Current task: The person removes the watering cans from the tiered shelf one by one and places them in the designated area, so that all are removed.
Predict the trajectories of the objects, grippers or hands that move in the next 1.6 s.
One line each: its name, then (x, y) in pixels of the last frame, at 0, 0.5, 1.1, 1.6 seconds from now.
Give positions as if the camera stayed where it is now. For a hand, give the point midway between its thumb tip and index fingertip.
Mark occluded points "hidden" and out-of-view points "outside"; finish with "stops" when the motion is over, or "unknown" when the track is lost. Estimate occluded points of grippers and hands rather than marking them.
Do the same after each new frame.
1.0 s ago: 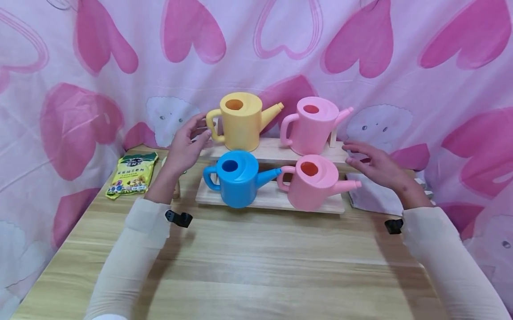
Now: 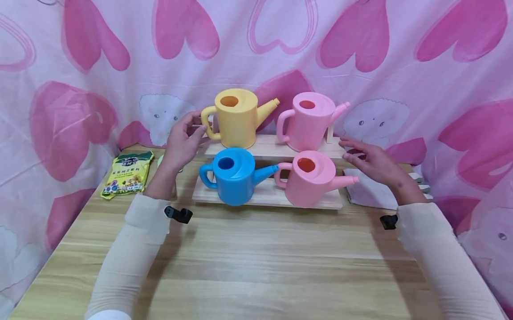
yellow watering can: (236, 118) (233, 111) (231, 103) (260, 124)
left hand: (206, 119) (202, 116) (195, 108) (216, 128)

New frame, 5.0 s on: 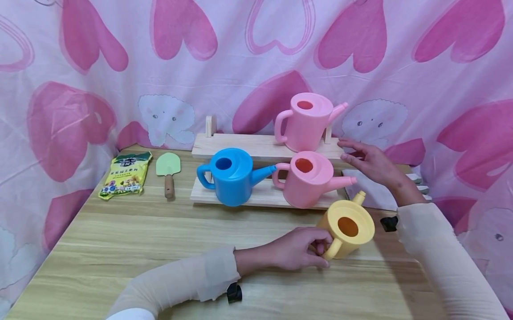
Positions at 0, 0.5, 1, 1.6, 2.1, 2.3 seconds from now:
left hand: (331, 261) (332, 261) (322, 251) (296, 164) (289, 120) (289, 113)

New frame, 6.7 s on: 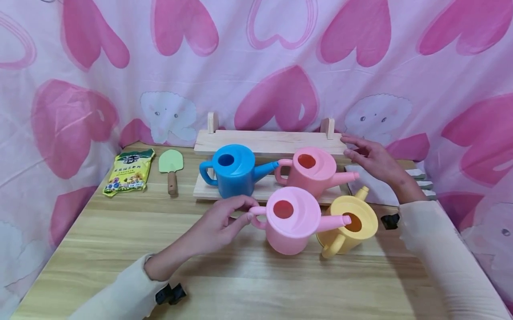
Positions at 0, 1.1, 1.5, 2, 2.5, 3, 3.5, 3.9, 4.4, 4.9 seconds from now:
light pink watering can: (291, 220) (284, 222) (286, 223) (295, 225) (302, 226) stops
left hand: (260, 216) (258, 230) (259, 232) (272, 240) (282, 246) (282, 247) (270, 229) (239, 201) (207, 166) (208, 162)

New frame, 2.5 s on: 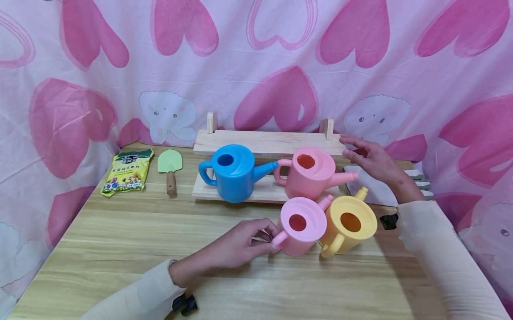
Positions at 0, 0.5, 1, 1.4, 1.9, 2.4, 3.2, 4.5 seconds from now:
blue watering can: (234, 173) (234, 173) (234, 173) (234, 173) (234, 173) (234, 173) (234, 174) (239, 198)
left hand: (281, 246) (282, 247) (269, 229) (238, 201) (206, 166) (207, 162) (206, 167) (207, 201)

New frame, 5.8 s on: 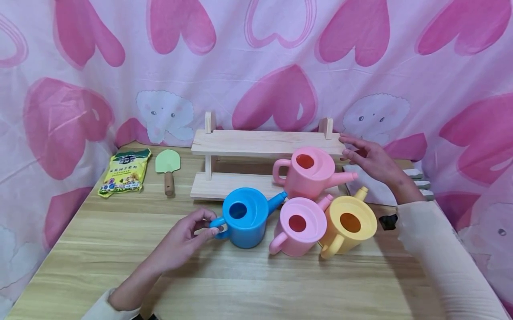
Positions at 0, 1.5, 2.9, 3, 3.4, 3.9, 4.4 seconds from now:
left hand: (218, 228) (219, 225) (270, 160) (273, 160) (282, 162) (285, 165) (284, 168)

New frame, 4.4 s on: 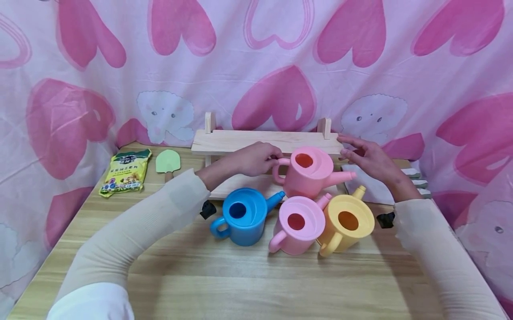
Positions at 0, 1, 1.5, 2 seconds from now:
salmon pink watering can: (308, 173) (308, 170) (306, 165) (293, 155)
left hand: (283, 167) (283, 164) (279, 159) (264, 148)

